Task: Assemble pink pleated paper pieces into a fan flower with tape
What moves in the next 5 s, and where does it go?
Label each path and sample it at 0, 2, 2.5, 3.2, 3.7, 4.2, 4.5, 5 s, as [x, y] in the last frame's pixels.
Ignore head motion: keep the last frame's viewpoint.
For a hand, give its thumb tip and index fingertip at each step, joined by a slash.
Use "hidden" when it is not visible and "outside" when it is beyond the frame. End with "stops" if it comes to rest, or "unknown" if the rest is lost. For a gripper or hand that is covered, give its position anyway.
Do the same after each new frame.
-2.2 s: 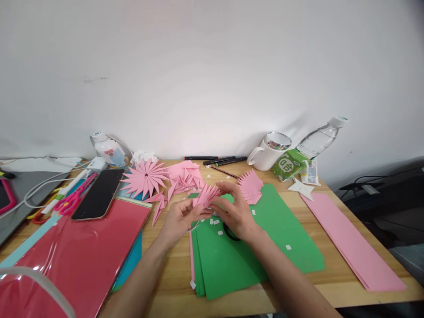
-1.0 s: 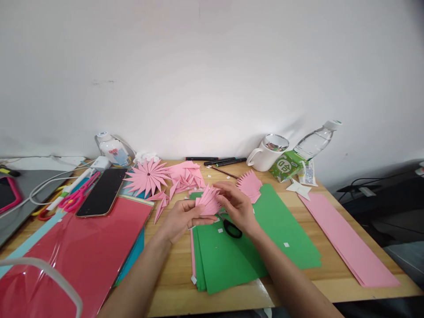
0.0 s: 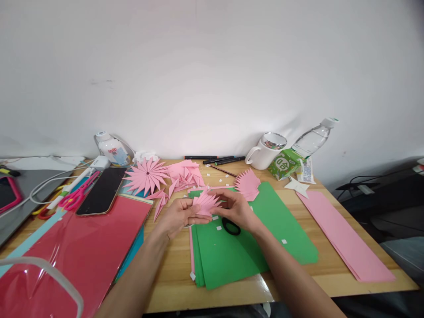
pink pleated paper fan piece: [207, 205] hidden [200, 189] [202, 191] [204, 193] [204, 192] [202, 190] [197, 188]
right hand: [210, 209]/[207, 196] [211, 202]/[211, 207] [203, 199]/[202, 201] [207, 205]/[202, 210] [208, 206]/[204, 211] [205, 201]/[207, 207] [201, 208]/[204, 211] [190, 211]/[198, 205]

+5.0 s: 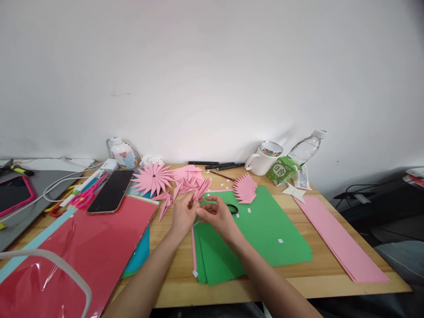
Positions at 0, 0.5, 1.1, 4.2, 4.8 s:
pink pleated paper fan piece: [202, 189] [205, 192] [204, 193] [208, 209] [209, 212]
right hand: [196, 209]/[202, 205] [203, 214]/[195, 209] [214, 195]/[210, 194] [213, 206]/[213, 210] [212, 209]/[212, 212]

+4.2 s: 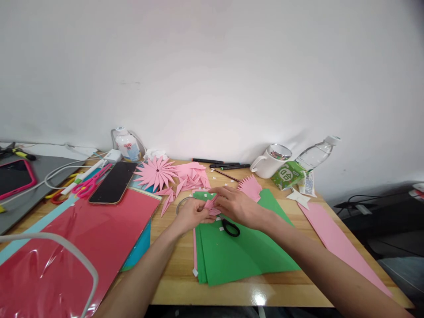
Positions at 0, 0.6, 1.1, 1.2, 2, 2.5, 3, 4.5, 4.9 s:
pink pleated paper fan piece: [212, 208] [212, 210] [212, 207] [214, 209] [214, 209] [213, 207] [212, 206] [214, 209] [216, 200]
left hand: [217, 210]/[214, 216] [219, 215]/[209, 219] [218, 212]/[210, 216] [219, 212]/[213, 216] [219, 212]/[213, 216] [219, 210]/[215, 215] [219, 210]/[217, 214] [220, 207]/[218, 216] [220, 206]/[220, 210]

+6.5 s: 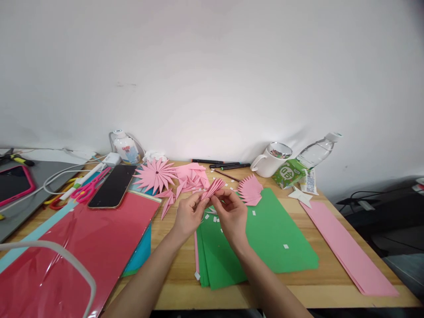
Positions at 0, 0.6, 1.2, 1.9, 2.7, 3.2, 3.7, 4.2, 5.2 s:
pink pleated paper fan piece: [213, 189] [211, 186] [212, 187] [204, 189] stops
left hand: [214, 197]/[210, 206] [207, 195]/[207, 203] [211, 197]/[202, 200] [209, 195]/[201, 198] [210, 194]/[201, 200] [210, 194]/[202, 198] [210, 196]/[201, 201] stops
right hand: [213, 196]/[215, 196] [212, 194]/[218, 182] [210, 195]/[211, 193] [209, 200]/[213, 184] [210, 199]/[214, 183] stops

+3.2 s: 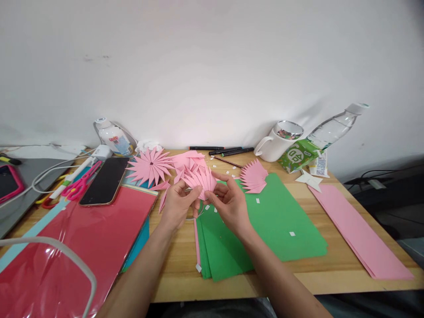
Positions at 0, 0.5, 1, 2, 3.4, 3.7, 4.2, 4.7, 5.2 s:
left hand: [206, 186]/[199, 190] [207, 188]/[197, 194] [207, 187]/[197, 194] [206, 187]/[195, 194] [205, 190]/[198, 191] [204, 188]/[197, 192] [207, 188]/[200, 194] [209, 190]/[202, 198] [207, 188]/[204, 195]

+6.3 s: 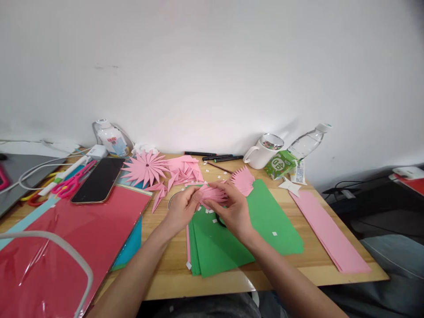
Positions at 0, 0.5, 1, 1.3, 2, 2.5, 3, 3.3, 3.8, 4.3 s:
pink pleated paper fan piece: [214, 194] [214, 208] [215, 210] [215, 212] [216, 212] [218, 215] [216, 208] [215, 204] [214, 204] [216, 209]
left hand: [202, 190]/[200, 203] [208, 196]/[204, 207] [211, 198]/[207, 206] [212, 199]/[208, 207] [213, 204]/[209, 210] [215, 206]/[211, 213] [212, 200]/[208, 207] [210, 199]/[209, 204] [210, 200]/[209, 205] [212, 203]/[212, 208]
right hand: [206, 199]/[208, 185] [215, 202]/[213, 199] [215, 205]/[217, 201] [216, 206]/[218, 203] [223, 209]/[219, 204] [220, 209]/[220, 207] [225, 200]/[223, 203] [225, 199]/[223, 206] [217, 202]/[218, 205] [223, 204]/[218, 209]

